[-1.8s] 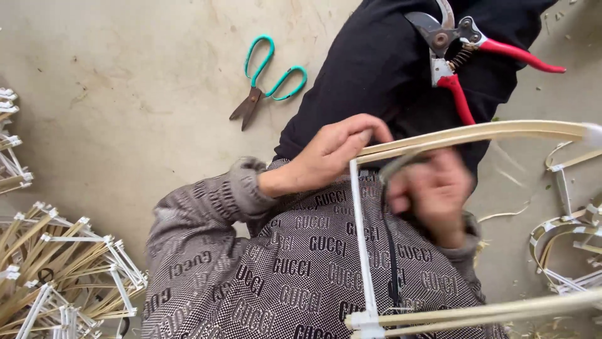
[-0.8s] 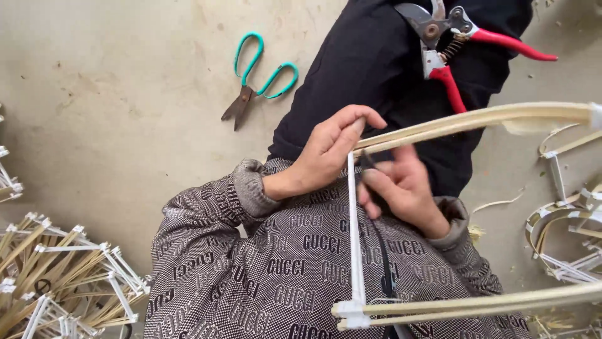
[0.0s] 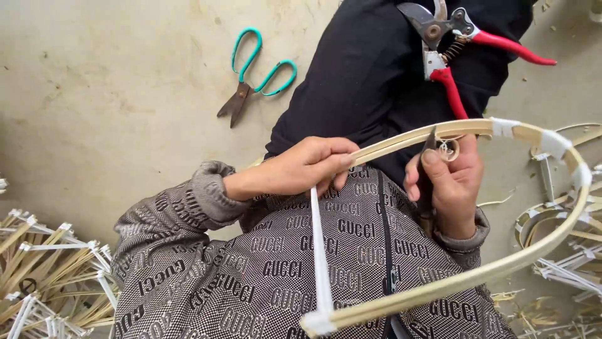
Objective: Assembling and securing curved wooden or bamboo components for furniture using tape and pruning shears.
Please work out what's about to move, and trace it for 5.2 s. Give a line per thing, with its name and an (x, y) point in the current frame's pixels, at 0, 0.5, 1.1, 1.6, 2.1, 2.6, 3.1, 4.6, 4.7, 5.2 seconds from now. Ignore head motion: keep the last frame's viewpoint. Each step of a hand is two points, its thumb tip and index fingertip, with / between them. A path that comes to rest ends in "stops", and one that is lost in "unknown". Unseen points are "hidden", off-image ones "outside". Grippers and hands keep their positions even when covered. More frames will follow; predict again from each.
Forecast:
U-shaped bamboo frame with white tape: (442, 217) (432, 232) (382, 240) (364, 214) (356, 210) (350, 214) (354, 173) outside outside outside
knife with wooden handle: (427, 179) (386, 184) (394, 186) (395, 176) (389, 174) (389, 177) hidden outside outside (445, 179)
left hand: (349, 159)/(361, 164) (349, 163)/(359, 172) (304, 186)/(315, 195) (305, 172)/(322, 175) (362, 156)/(372, 157) (358, 160)/(368, 161) (370, 145)/(383, 137) outside outside (281, 57)/outside
right hand: (431, 151)/(438, 130) (384, 172)/(382, 153) (396, 176)/(394, 163) (393, 152)/(387, 143) (388, 154)/(382, 135) (387, 161)/(374, 154) (392, 169)/(407, 131) (358, 10)/outside outside (396, 91)/(425, 17)

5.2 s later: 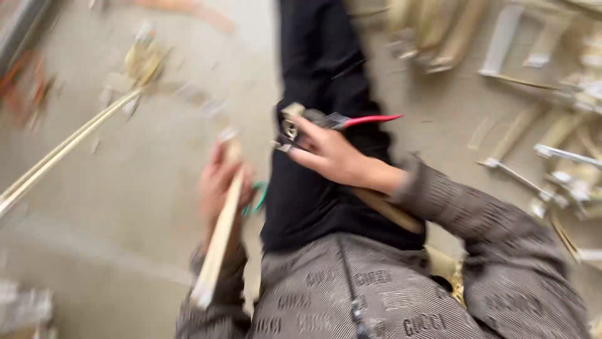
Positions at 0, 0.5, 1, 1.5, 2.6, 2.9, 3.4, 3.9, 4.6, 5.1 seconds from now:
U-shaped bamboo frame with white tape: (141, 160) (339, 207) (326, 220) (332, 234) (339, 227) (335, 224) (313, 180) (376, 150) (364, 179) (397, 194)
knife with wooden handle: (362, 193) (375, 211) (388, 223) (368, 209) (368, 210) (364, 207) (382, 205) (384, 209) (356, 196) (363, 212)
left hand: (236, 162)/(233, 135) (314, 182)/(321, 164) (323, 178)/(336, 174) (322, 183)/(335, 176) (321, 185)/(333, 180) (321, 187)/(333, 181) (318, 194)/(324, 182) (310, 182)/(331, 189) (330, 184)/(338, 176) (330, 185)/(341, 183)
right hand: (296, 155)/(295, 118) (346, 179)/(335, 156) (340, 183)/(334, 170) (337, 182)/(333, 173) (336, 181)/(330, 177) (337, 180)/(332, 179) (346, 167)/(342, 144) (346, 168)/(334, 163) (345, 186)/(339, 167) (347, 192)/(347, 181)

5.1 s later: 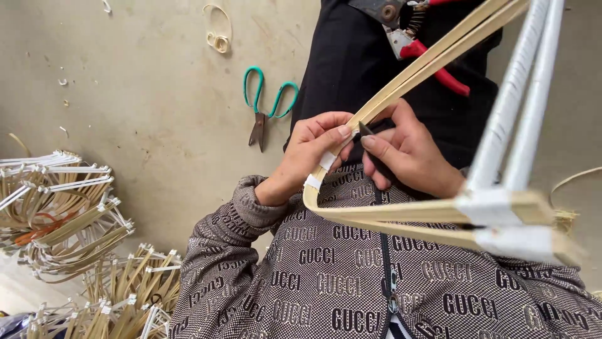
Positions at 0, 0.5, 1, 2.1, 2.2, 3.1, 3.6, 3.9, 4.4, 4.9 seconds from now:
U-shaped bamboo frame with white tape: (437, 146) (427, 157) (448, 151) (382, 150) (372, 153) (446, 192) (411, 206) (403, 212) (393, 215) (392, 207)
knife with wooden handle: (386, 165) (372, 170) (369, 171) (437, 188) (444, 186) (376, 172) (378, 174) (382, 169) (403, 163) (396, 166)
left hand: (346, 127)/(360, 123) (332, 152)/(345, 148) (339, 140)/(353, 135) (315, 177)/(327, 171) (312, 178)/(323, 175) (337, 157)/(356, 148) (317, 182)/(336, 172) (307, 189)/(326, 181) (301, 197)/(320, 191) (316, 164)/(339, 154)
right hand: (369, 138)/(369, 119) (362, 150)/(359, 130) (355, 153)/(350, 126) (374, 139)/(370, 126) (391, 128)/(387, 112) (365, 160)/(359, 137) (371, 160)/(363, 138) (376, 151)/(371, 131) (393, 138)/(390, 127) (386, 148)/(391, 146)

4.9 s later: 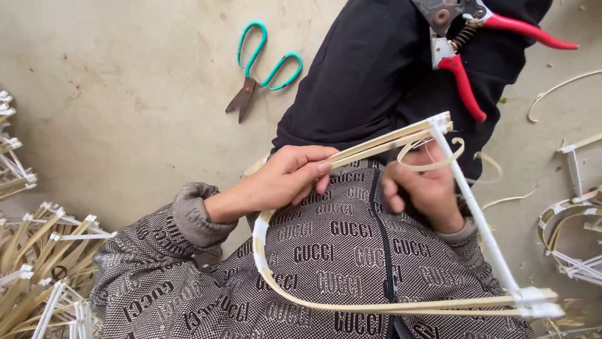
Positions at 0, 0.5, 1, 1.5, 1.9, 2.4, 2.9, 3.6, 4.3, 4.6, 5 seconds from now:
U-shaped bamboo frame with white tape: (395, 226) (373, 241) (406, 162) (327, 94) (296, 88) (261, 72) (392, 78) (491, 115) (409, 120) (359, 178) (361, 203)
knife with wooden handle: (400, 184) (414, 191) (419, 144) (459, 98) (463, 91) (509, 111) (414, 175) stops
left hand: (327, 166)/(349, 159) (314, 180)/(336, 175) (322, 147)/(342, 143) (353, 136)/(380, 139) (335, 130)/(362, 125) (340, 119)/(366, 106) (297, 81)/(307, 52) (429, 173)/(477, 129) (385, 93)/(448, 54) (427, 117)/(453, 97) (420, 119)/(449, 96)
right hand: (394, 164)/(399, 163) (410, 160)/(409, 147) (399, 147)/(424, 111) (446, 87)/(452, 48) (425, 55)/(454, 5) outside (420, 131)/(416, 77) (477, 77)/(467, 53) (464, 93)/(443, 81) (402, 135)/(404, 109) (450, 79)/(509, 11)

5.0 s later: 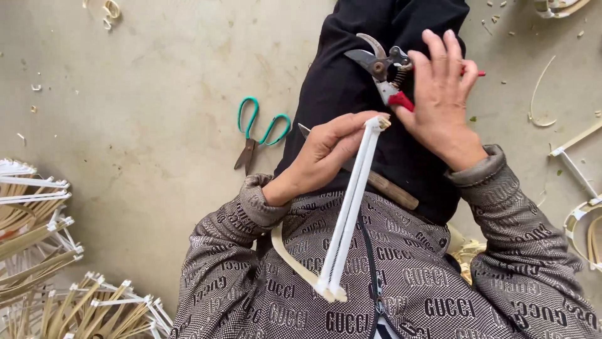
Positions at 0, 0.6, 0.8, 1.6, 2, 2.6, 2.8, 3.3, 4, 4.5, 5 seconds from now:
U-shaped bamboo frame with white tape: (329, 207) (334, 215) (333, 215) (323, 217) (318, 214) (345, 81) (599, 118) outside outside hidden hidden
U-shaped bamboo frame with white tape: hidden hidden hidden hidden hidden hidden hidden outside outside (432, 98) (331, 114)
red-handled pruning shears: (395, 75) (540, 140) (449, 120) (404, 155) (399, 143) (368, 118) stops
left hand: (363, 135)/(379, 115) (368, 139)/(385, 124) (366, 136)/(381, 125) (362, 151)/(380, 130) (355, 151)/(373, 136) (280, 45)/outside (321, 61)/(311, 2) (342, 77)/(342, 29) (358, 73)/(365, 34) (368, 29)/outside (348, 62)/(348, 12)
right hand: (396, 108)/(416, 54) (467, 119)/(499, 96) (461, 118)/(480, 88) (408, 162)/(409, 116) (400, 143)/(403, 127) (384, 148)/(383, 124) (569, 137)/(551, 121) (584, 4)/outside outside (410, 234)/(412, 221) (340, 240)/(339, 227)

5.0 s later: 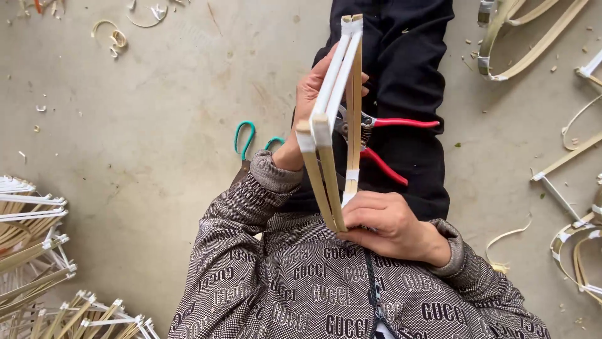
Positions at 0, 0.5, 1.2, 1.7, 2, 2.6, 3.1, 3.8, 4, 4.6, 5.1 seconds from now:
U-shaped bamboo frame with white tape: (334, 122) (333, 178) (333, 208) (380, 161) (353, 198) (339, 217) (328, 209) (320, 221) (324, 221) (326, 228) (322, 221)
red-handled pruning shears: (367, 137) (375, 131) (403, 138) (453, 109) (425, 119) (414, 145) (489, 123) (398, 163) (421, 153) (402, 165) (402, 158)
left hand: (347, 82)/(347, 42) (345, 100)/(356, 83) (352, 134)/(364, 121) (345, 200)/(368, 159) (385, 145)/(401, 119) (372, 149)/(385, 137) (363, 146)/(376, 134) (362, 162)/(378, 145) (359, 156)/(373, 142) (362, 156)/(377, 149) (360, 156)/(373, 142)
right hand: (340, 240)/(340, 227) (363, 164)/(364, 114) (420, 136)/(416, 106) (413, 127)/(418, 96) (392, 140)/(397, 106) (433, 145)/(443, 114) (446, 144)/(473, 103) (402, 181)/(403, 132) (413, 175)/(424, 129) (397, 173)/(399, 143) (401, 176)/(407, 132)

